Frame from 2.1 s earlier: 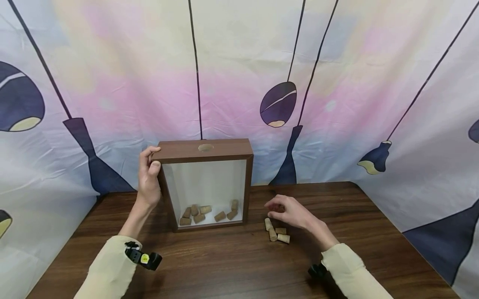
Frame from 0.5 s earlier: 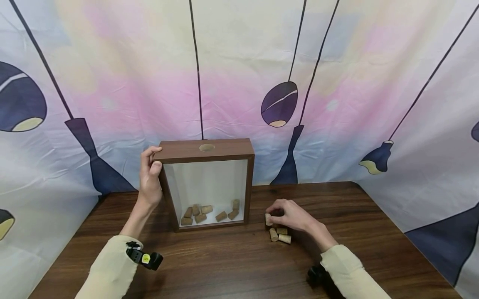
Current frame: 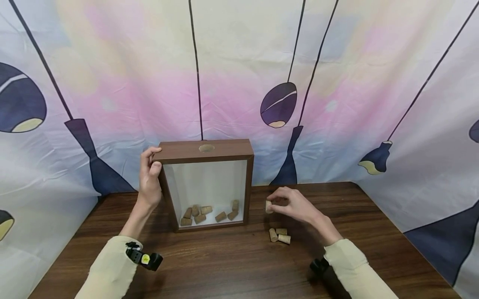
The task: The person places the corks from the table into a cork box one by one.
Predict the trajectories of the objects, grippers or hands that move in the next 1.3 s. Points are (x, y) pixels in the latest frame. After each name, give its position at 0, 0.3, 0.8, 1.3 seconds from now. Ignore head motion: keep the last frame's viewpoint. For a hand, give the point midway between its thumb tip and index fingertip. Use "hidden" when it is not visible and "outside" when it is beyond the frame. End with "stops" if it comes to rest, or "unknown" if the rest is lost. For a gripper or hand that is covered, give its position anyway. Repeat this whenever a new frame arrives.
tan wine cork: (269, 207) (271, 192) (271, 171) (263, 149)
right hand: (262, 205) (265, 191) (265, 171) (259, 151)

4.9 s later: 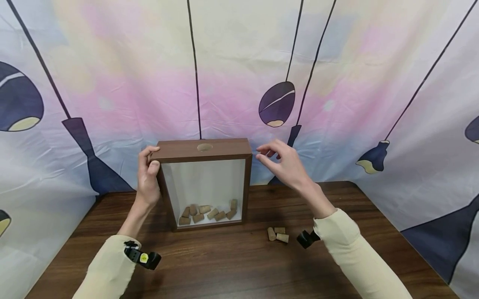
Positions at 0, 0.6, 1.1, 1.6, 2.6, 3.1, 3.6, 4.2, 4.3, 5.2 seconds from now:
tan wine cork: (279, 230) (279, 230) (279, 230) (279, 230) (279, 230) (279, 226) (277, 206) (273, 179) (270, 175) (254, 142)
right hand: (251, 155) (259, 178) (266, 201) (272, 218) (275, 227) (275, 225) (276, 205) (272, 178) (271, 174) (256, 142)

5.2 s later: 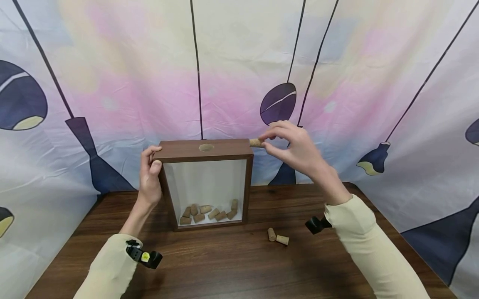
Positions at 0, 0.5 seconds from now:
tan wine cork: (256, 143) (227, 141)
right hand: (257, 142) (227, 140)

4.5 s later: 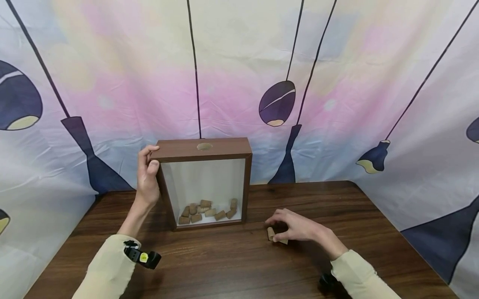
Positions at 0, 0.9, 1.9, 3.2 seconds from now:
tan wine cork: (271, 233) (271, 222) (268, 188) (238, 147)
right hand: (262, 233) (263, 222) (262, 190) (233, 148)

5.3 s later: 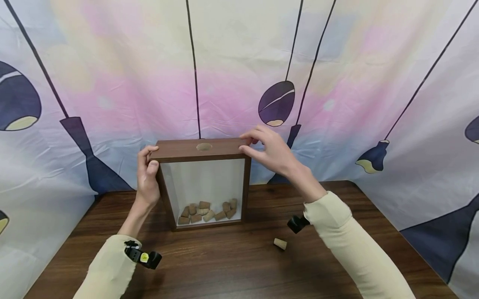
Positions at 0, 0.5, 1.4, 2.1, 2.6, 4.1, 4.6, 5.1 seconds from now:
tan wine cork: (280, 243) (280, 243) (280, 243) (280, 243) (280, 243) (264, 186) (254, 170) (236, 156)
right hand: (234, 145) (251, 156) (258, 199) (261, 224) (268, 239) (255, 188) (247, 173) (229, 158)

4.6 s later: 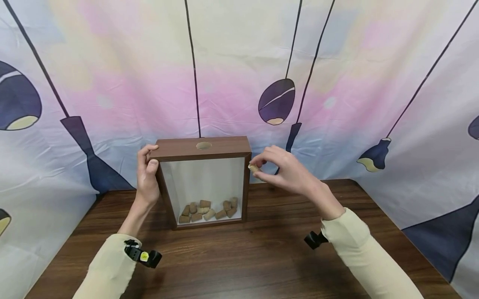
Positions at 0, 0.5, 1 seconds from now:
tan wine cork: (254, 169) (235, 155) (219, 138)
right hand: (247, 171) (228, 156) (212, 139)

